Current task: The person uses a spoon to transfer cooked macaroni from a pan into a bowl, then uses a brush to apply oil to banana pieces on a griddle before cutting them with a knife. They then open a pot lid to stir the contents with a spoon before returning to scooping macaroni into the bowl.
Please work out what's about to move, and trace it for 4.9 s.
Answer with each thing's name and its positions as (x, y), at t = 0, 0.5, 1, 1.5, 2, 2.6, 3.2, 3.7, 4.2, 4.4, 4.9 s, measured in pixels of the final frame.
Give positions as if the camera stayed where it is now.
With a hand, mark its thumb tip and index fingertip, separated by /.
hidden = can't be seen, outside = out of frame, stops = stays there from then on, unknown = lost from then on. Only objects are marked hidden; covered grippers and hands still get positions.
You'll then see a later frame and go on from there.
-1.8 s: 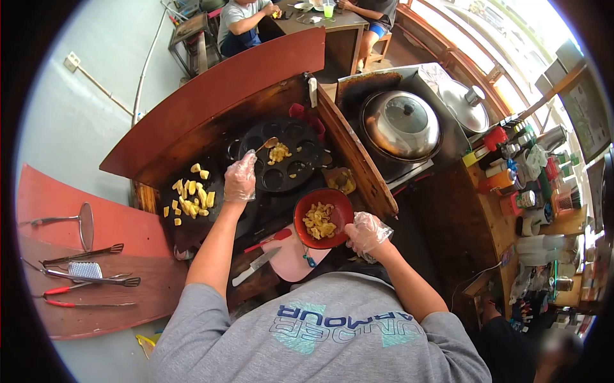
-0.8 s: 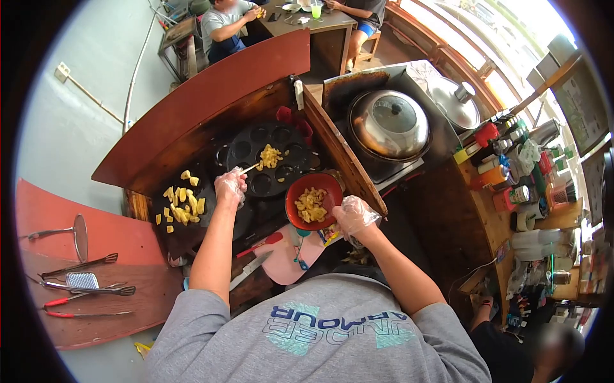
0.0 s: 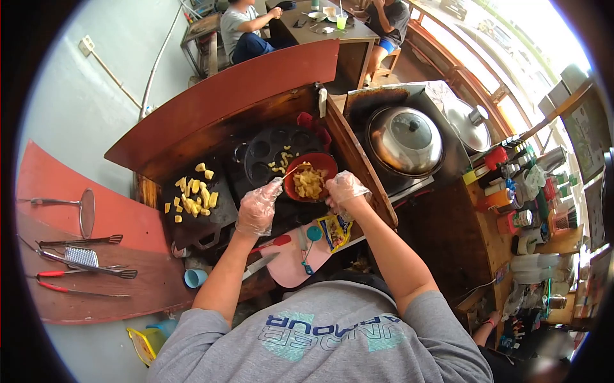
red bowl: (311, 178) (326, 193) (338, 215) (345, 224) (349, 227) (351, 233) (353, 240) (349, 241) (349, 239) (346, 239) (341, 241)
long metal spoon: (290, 172) (274, 175) (279, 154) (280, 156) (274, 165) (258, 169) (283, 160) (308, 165) (275, 182) (280, 186) (269, 194)
left hand: (276, 189)/(281, 183) (266, 185)/(265, 179) (268, 168)/(272, 161) (270, 172)/(275, 164) (266, 171)/(266, 167) (251, 177)/(251, 172) (273, 160)/(280, 154) (302, 163)/(307, 163) (267, 194)/(267, 187) (275, 198)/(276, 191) (263, 204)/(262, 199)
right hand: (328, 183)/(329, 195) (344, 201)/(345, 212) (360, 227)/(360, 237) (367, 237)/(366, 245) (370, 240)/(370, 247) (373, 245)/(374, 251) (374, 250)/(375, 256) (370, 252)/(371, 258) (371, 249)/(370, 255) (369, 249)/(369, 255) (365, 249)/(364, 256)

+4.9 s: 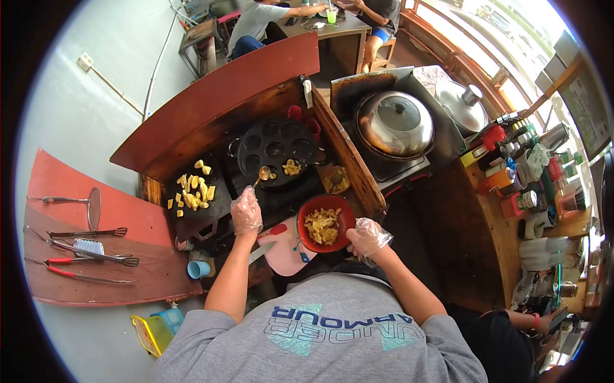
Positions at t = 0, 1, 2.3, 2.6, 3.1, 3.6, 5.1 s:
red bowl: (325, 223) (326, 222) (312, 179) (315, 180) (324, 190) (324, 193) (315, 192)
long metal spoon: (257, 182) (280, 168) (281, 173) (262, 174) (280, 172) (282, 178) (257, 182)
left hand: (252, 192)/(251, 187) (271, 182)/(278, 174) (265, 185)/(266, 179) (251, 189)/(252, 181) (271, 187)/(275, 176) (273, 184)/(275, 183) (245, 188)/(247, 183)
right hand: (349, 231)/(350, 238) (349, 234)/(348, 239) (331, 187)/(331, 196) (334, 188)/(333, 197) (342, 198)/(342, 207) (339, 199)/(339, 210) (326, 203)/(329, 207)

